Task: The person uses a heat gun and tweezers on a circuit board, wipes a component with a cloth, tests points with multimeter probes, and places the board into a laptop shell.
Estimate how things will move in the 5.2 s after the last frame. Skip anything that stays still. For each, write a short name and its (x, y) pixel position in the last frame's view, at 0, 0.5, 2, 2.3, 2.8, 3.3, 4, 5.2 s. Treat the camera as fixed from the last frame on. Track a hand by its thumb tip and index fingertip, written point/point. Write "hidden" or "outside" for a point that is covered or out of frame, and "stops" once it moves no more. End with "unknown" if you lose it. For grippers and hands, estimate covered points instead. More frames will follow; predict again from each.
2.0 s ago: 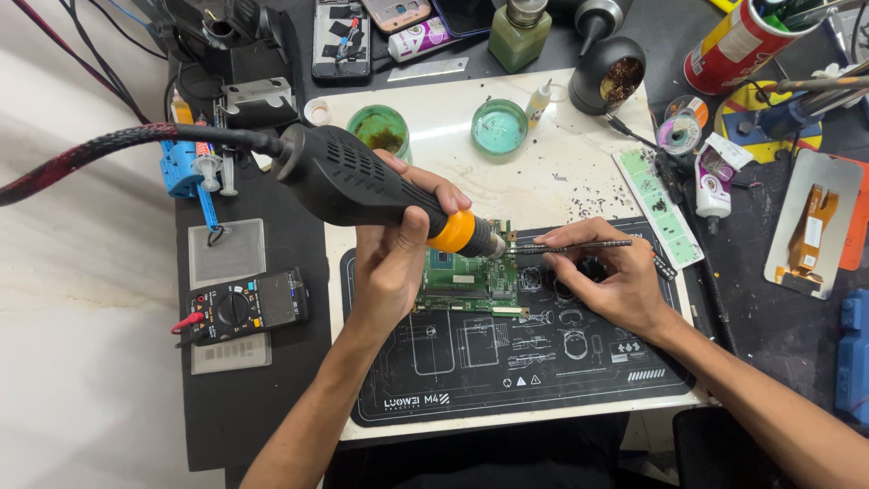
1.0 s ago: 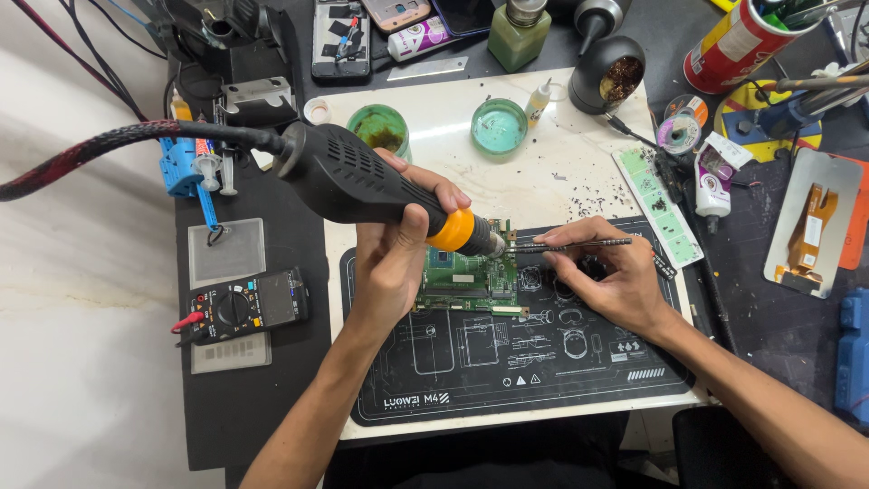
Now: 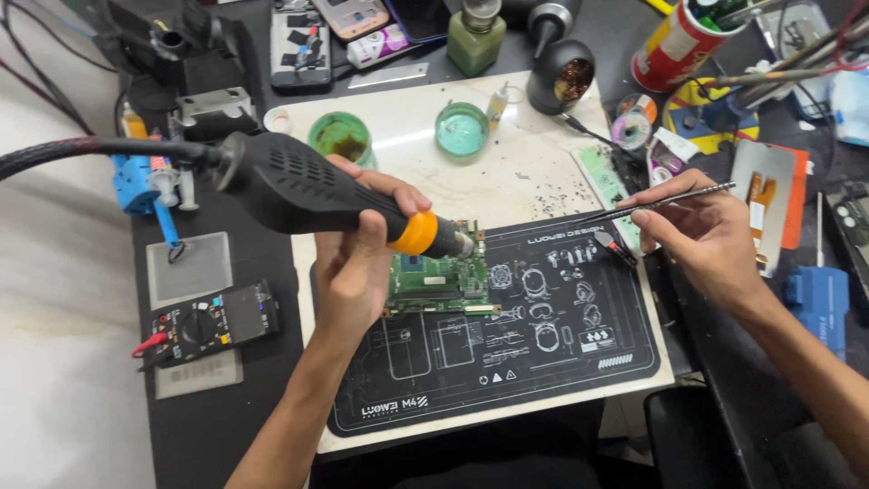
black and orange heat gun: (333, 194) (330, 192) (332, 190) (331, 190) (326, 191) (328, 192) (323, 197) outside
metal tweezers: (654, 204) (678, 203) (675, 196) (678, 194) (677, 194) (674, 196) (690, 202) (500, 262)
left hand: (371, 214)/(366, 176) (371, 210)/(366, 177) (372, 209)/(368, 174) (371, 208)/(365, 174) (368, 208)/(362, 175) (369, 207)/(363, 176) (361, 211)/(355, 165) outside
right hand: (641, 215)/(645, 200) (661, 218)/(663, 203) (684, 196)/(672, 186) (668, 205)/(671, 193) (662, 209)/(664, 194) (660, 211)/(661, 197) (648, 220)/(658, 202) (471, 281)/(463, 258)

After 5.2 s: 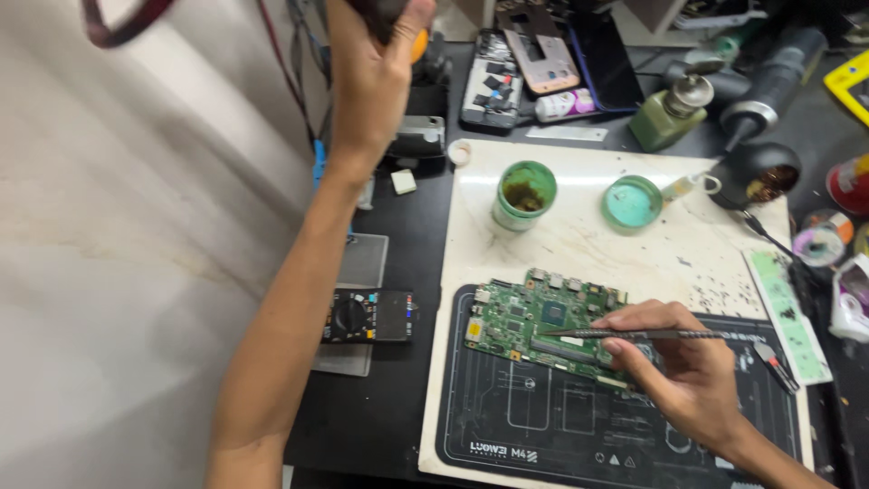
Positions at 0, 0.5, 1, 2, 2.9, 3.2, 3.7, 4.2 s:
black and orange heat gun: (391, 16) outside (416, 16) stops
metal tweezers: (635, 334) (671, 344) (744, 353) outside stops
crumpled white cloth: hidden hidden hidden hidden outside (743, 374) (673, 362) (643, 334)
left hand: (420, 3)/outside (433, 12)/outside (524, 126)/(478, 74) (760, 394)/(803, 371) (763, 437)/(796, 410) (723, 420)/(761, 374) (651, 375)/(660, 348) (631, 340)/(631, 336)
right hand: (618, 349)/(617, 324) (645, 357)/(648, 337) outside outside outside (762, 372)/(747, 384) (700, 394)/(694, 332) (656, 361)/(659, 315)

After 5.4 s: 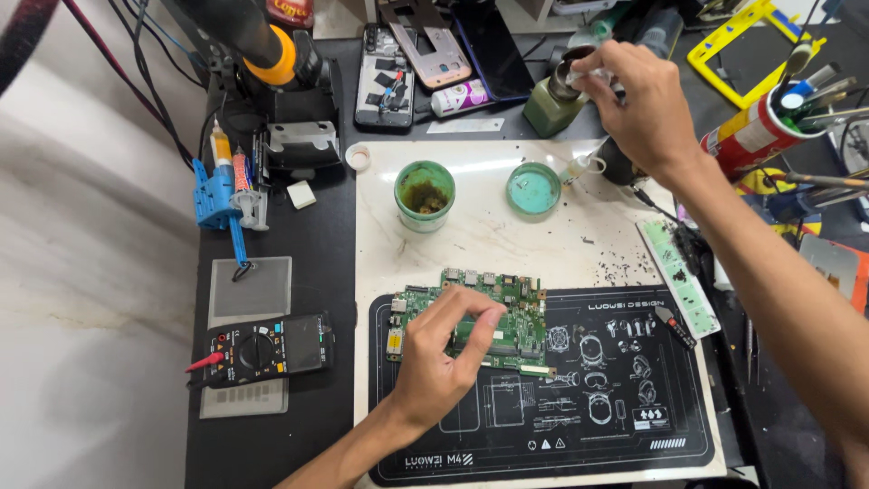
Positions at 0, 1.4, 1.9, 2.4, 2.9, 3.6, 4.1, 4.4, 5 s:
crumpled white cloth: (587, 79) (580, 83) (597, 106) (578, 286) (533, 316) (531, 324) (542, 307) (588, 277) (527, 311)
left hand: (492, 314)/(494, 314) (478, 305)/(481, 307) (478, 309)/(479, 310) (477, 315)/(473, 286) stops
right hand: (579, 82)/(586, 75) (583, 79)/(577, 73) (617, 97)/(599, 90) (591, 289)/(577, 268) (544, 329)/(535, 310) (550, 335)/(536, 319) (562, 312)/(550, 298) (599, 282)/(592, 267) (539, 329)/(527, 313)

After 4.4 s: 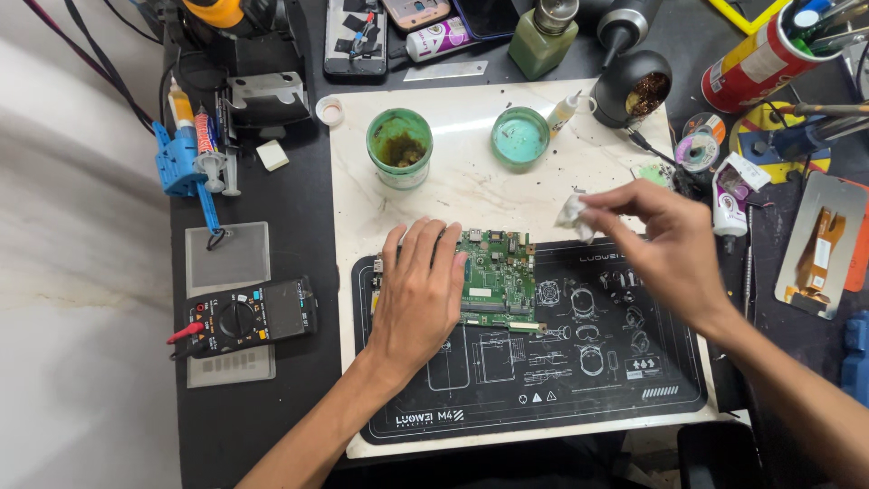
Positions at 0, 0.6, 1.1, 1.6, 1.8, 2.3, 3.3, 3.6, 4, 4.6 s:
crumpled white cloth: (576, 216) (514, 255) (516, 247) (514, 254) (514, 265) (608, 231) (613, 190) (614, 177) stops
left hand: (463, 261)/(454, 229) (467, 261)/(453, 228) (467, 262)/(453, 228) (468, 263)/(453, 229) (467, 263)/(454, 229) (467, 263)/(461, 232) (464, 265)/(466, 247) (454, 264)/(454, 246) (458, 266)/(455, 247) (456, 263)/(451, 233)
right hand: (588, 222)/(581, 205) (527, 274)/(514, 258) (532, 271)/(519, 257) (529, 273)/(517, 260) (534, 276)/(520, 264) (630, 230)/(618, 218) (573, 232)/(567, 209) (496, 280)/(493, 259) (499, 281)/(494, 261) (569, 239)/(558, 214)

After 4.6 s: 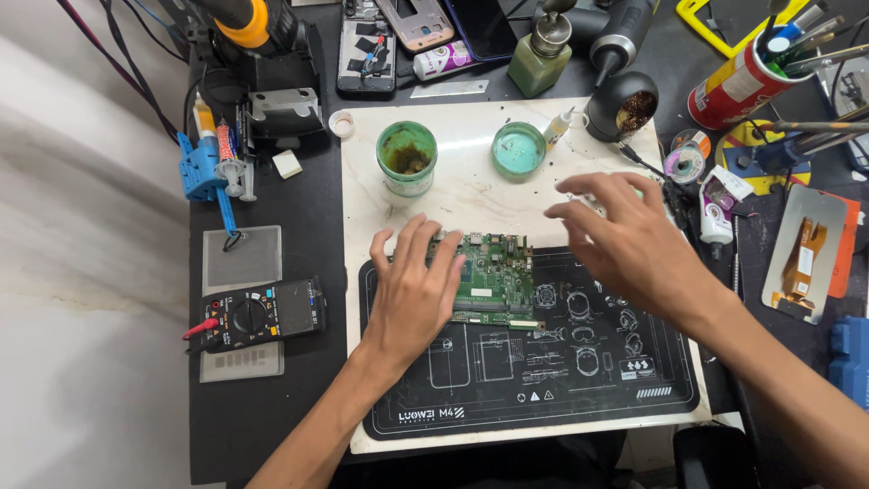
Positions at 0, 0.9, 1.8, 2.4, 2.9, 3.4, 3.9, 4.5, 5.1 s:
green circuit board: (475, 280) (486, 280) (513, 293) (497, 300) (486, 303) (484, 306) (481, 304) (558, 219) (569, 263)
left hand: (462, 264)/(457, 236) (449, 239)/(468, 227) (529, 223)/(525, 226) (509, 239)/(504, 239) (499, 242)/(497, 242) (497, 245)/(495, 244) (480, 246)/(495, 246) (513, 227)/(525, 200) (505, 274)/(540, 244)
right hand: (566, 241)/(555, 218) (729, 276)/(731, 245) (689, 304)/(687, 272) (565, 298)/(545, 270) (563, 289)/(549, 262) (540, 302)/(538, 278) (576, 256)/(587, 235) (640, 222)/(635, 197) (642, 228)/(648, 207)

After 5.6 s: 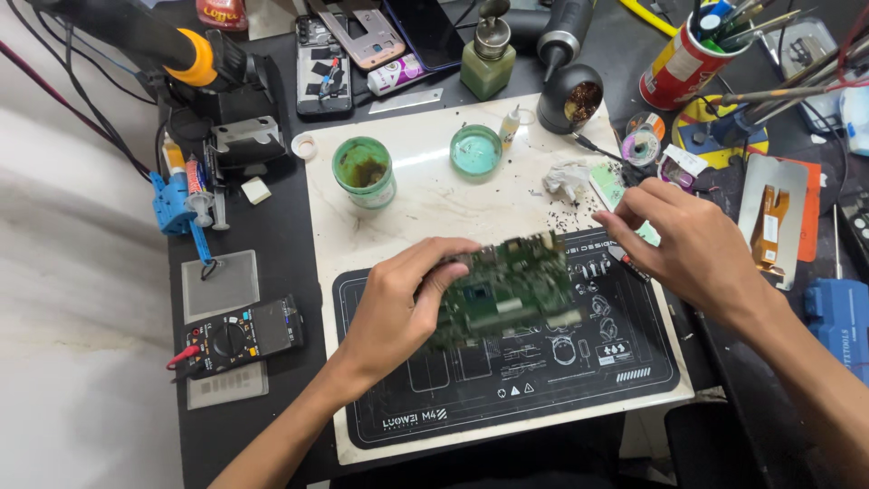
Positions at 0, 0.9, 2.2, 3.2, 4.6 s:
green circuit board: (492, 293) (493, 334) (395, 338) stops
black digital multimeter: (242, 336) (242, 336) (242, 336) (276, 258) (312, 234)
red and black multimeter leads: hidden hidden (134, 403) (288, 390) (477, 338)
left hand: (463, 269)/(476, 246) (459, 287)/(475, 274) (293, 371)/(267, 308) (199, 281)/(199, 254) (268, 241)/(240, 213)
right hand: (602, 220)/(619, 216) (599, 229)/(599, 213) (507, 256)/(498, 240) (263, 474)/(282, 458) (523, 374)/(502, 394)

